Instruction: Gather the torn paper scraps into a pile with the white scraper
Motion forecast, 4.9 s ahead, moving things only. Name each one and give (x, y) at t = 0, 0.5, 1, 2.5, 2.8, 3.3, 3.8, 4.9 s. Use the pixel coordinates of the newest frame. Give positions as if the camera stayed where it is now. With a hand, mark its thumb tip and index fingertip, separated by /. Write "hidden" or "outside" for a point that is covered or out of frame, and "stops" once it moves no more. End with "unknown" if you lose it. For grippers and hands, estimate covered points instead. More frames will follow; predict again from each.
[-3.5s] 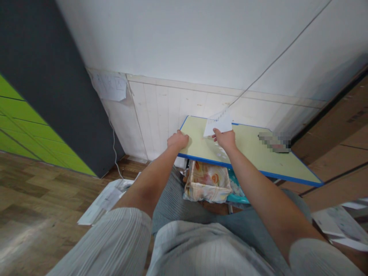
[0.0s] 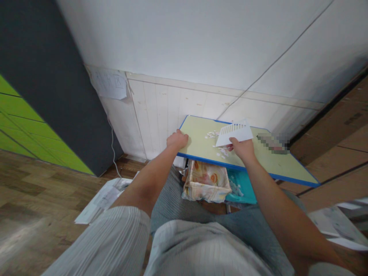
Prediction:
white slotted plastic scraper: (235, 133) (233, 134) (233, 134) (233, 144) (237, 144) (248, 140) (249, 142) (247, 149)
left hand: (186, 135)/(179, 134) (204, 143)/(208, 142) (207, 145)/(208, 145) (186, 137)/(186, 135) stops
right hand: (230, 139)/(229, 135) (229, 141)/(227, 140) (228, 141)/(226, 142) (227, 150)/(228, 153) (232, 148)/(235, 150) (243, 144)/(247, 142) (243, 147)/(244, 149) (241, 153)/(243, 155)

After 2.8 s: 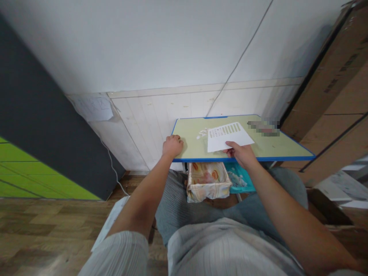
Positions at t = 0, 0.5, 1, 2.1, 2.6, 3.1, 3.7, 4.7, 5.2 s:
white slotted plastic scraper: (228, 137) (238, 130) (240, 132) (240, 139) (236, 141) (232, 133) (219, 137) (225, 140) (237, 141)
right hand: (225, 142)/(228, 143) (234, 135)/(238, 132) (235, 138)/(237, 140) (235, 144)/(237, 146) (231, 147)/(234, 150) (228, 134)/(227, 137) (214, 137)/(216, 139) (230, 142)/(226, 142) (235, 142)/(231, 141)

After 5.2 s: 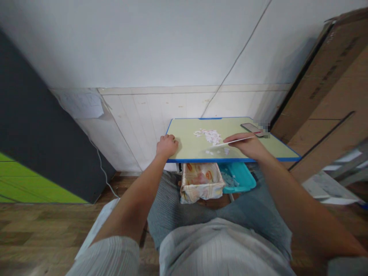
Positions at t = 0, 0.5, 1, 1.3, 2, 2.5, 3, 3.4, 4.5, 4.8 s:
white slotted plastic scraper: (231, 143) (244, 137) (229, 133) (218, 138) (216, 132) (235, 134) (243, 141) (238, 137) (242, 142) (247, 141)
left hand: (175, 142)/(174, 140) (174, 141)/(173, 140) (173, 141)/(172, 139) (174, 141)/(173, 139) (174, 141)/(173, 139) (175, 141)/(174, 139) (175, 141)/(174, 139) (175, 141)/(174, 139) (207, 158)/(211, 156) (202, 158)/(206, 156)
right hand: (229, 144)/(225, 143) (245, 139)/(243, 137) (232, 139)/(233, 140) (224, 141)/(227, 143) (217, 135)/(216, 136) (231, 138)/(231, 142) (236, 145)/(238, 151) (231, 141)/(231, 149) (237, 145)/(236, 152) (240, 143)/(239, 150)

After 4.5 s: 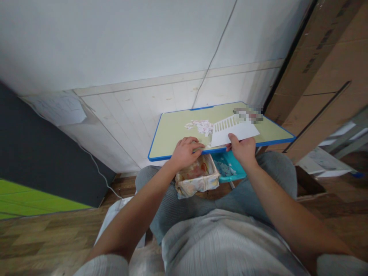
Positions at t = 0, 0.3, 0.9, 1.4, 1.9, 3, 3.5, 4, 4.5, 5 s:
white slotted plastic scraper: (233, 130) (239, 128) (240, 120) (246, 123) (246, 124) (252, 120) (242, 118) (247, 119) (249, 114) (235, 145)
left hand: (200, 150)/(204, 147) (195, 151)/(199, 148) (190, 147)/(192, 147) (197, 147)/(200, 144) (221, 145)/(221, 142) (219, 140)/(221, 137) (221, 141)/(224, 141) (214, 138)/(218, 136) (197, 136)/(201, 135) (184, 141)/(186, 138)
right hand: (228, 133)/(229, 140) (232, 131)/(232, 138) (235, 124)/(235, 129) (239, 127)/(241, 132) (240, 128)/(242, 133) (244, 123)/(243, 128) (236, 122)/(235, 127) (242, 122)/(241, 127) (246, 122)/(246, 123) (239, 145)/(233, 143)

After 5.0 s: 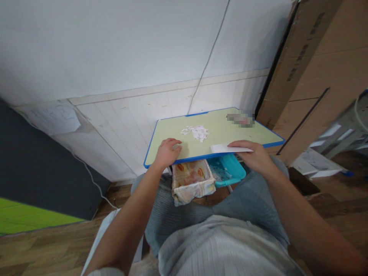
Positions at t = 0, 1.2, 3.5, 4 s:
white slotted plastic scraper: (230, 150) (239, 153) (216, 113) (225, 140)
small clump of paper scraps: (217, 151) hidden (218, 170) (218, 170)
left hand: (181, 147)/(183, 144) (166, 144)/(165, 143) (201, 116)/(196, 114) (183, 112)/(183, 112)
right hand: (233, 150)/(228, 148) (241, 154)/(235, 154) (220, 128)/(218, 124) (224, 145)/(218, 142)

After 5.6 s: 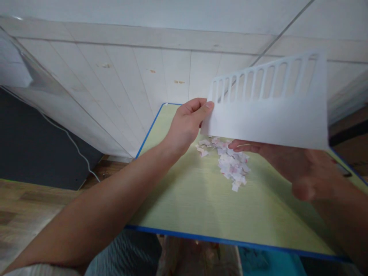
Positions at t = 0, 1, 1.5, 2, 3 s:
white slotted plastic scraper: (266, 103) (293, 139) (301, 150) (305, 159) (315, 183)
pile of torn paper scraps: (231, 161) (231, 161) (231, 161) (222, 158) (221, 153)
left hand: (221, 97)/(211, 114) (187, 113)/(188, 107) (201, 147)/(195, 144) (218, 144)/(221, 139) (204, 127)/(207, 123)

